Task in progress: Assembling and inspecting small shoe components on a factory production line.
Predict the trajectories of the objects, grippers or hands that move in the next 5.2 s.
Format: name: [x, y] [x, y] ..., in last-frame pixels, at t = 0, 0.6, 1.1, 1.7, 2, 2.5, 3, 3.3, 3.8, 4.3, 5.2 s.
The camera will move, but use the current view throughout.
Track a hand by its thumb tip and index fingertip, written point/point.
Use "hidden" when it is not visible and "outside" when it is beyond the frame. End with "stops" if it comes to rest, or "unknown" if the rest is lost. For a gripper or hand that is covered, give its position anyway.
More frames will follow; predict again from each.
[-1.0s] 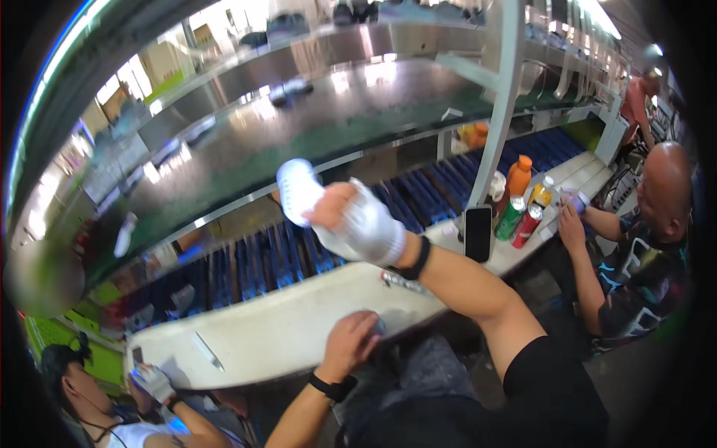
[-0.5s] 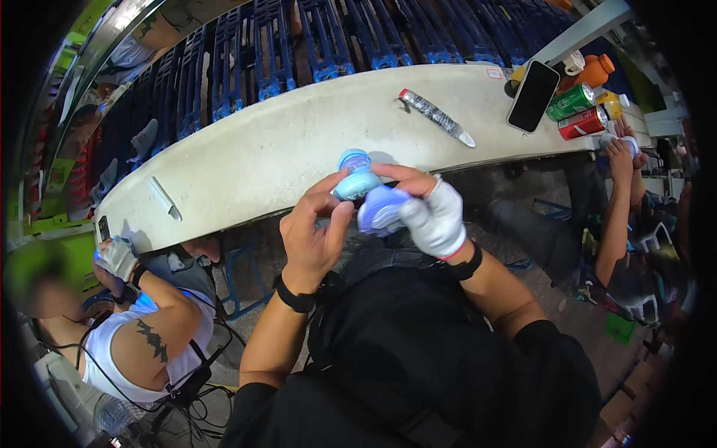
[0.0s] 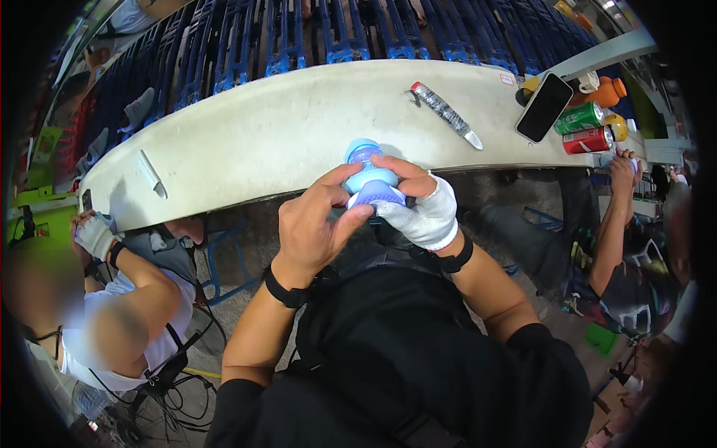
purple and white shoe sole: [376, 197] [343, 189] [328, 211] [317, 211] [339, 208] [399, 200] [397, 206] [406, 207] [380, 203] [364, 185] [356, 143]
small light blue shoe upper: [367, 168] [347, 165] [324, 186] [310, 189] [330, 188] [387, 173] [380, 176] [383, 179] [386, 171] [336, 173] [336, 145]
left hand: [373, 207]/[344, 200] [328, 197]/[307, 193] [343, 229]/[323, 162] [323, 220]/[288, 169] [332, 222]/[306, 167] [381, 211]/[373, 184] [395, 218]/[377, 207] [385, 221]/[377, 213] [374, 213]/[358, 194] [329, 185]/[325, 153] [353, 167]/[345, 125]
right hand: [373, 211]/[394, 193] [343, 199]/[377, 187] [338, 216]/[353, 198] [337, 212]/[342, 184] [351, 206]/[362, 182] [375, 230]/[388, 180] [368, 233]/[389, 182] [384, 236]/[393, 192] [379, 228]/[398, 203] [410, 119]/[396, 133] [344, 177]/[351, 106]

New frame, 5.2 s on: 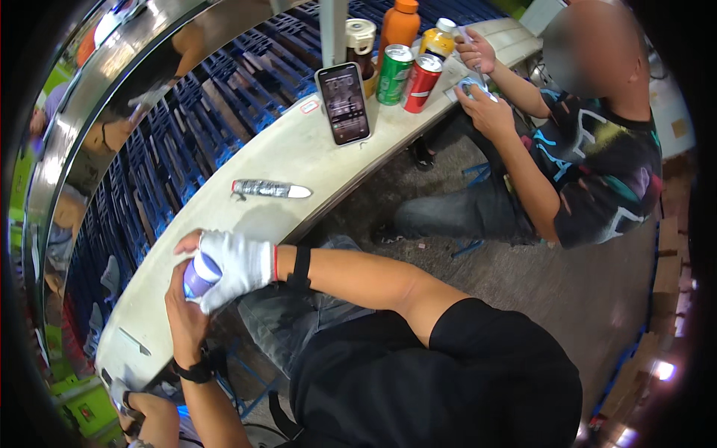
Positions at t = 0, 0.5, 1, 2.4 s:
purple and white shoe sole: [205, 270] [209, 246] [213, 225] [240, 298]
small light blue shoe upper: [193, 281] [201, 256] [209, 235] [227, 285]
left hand: [217, 285]/[194, 261] [222, 271]/[198, 247] [227, 250]/[202, 231] [249, 312]/[217, 286]
right hand: [206, 302]/[184, 250] [210, 200]/[206, 206] [200, 212]/[196, 214] [252, 265]/[234, 235]

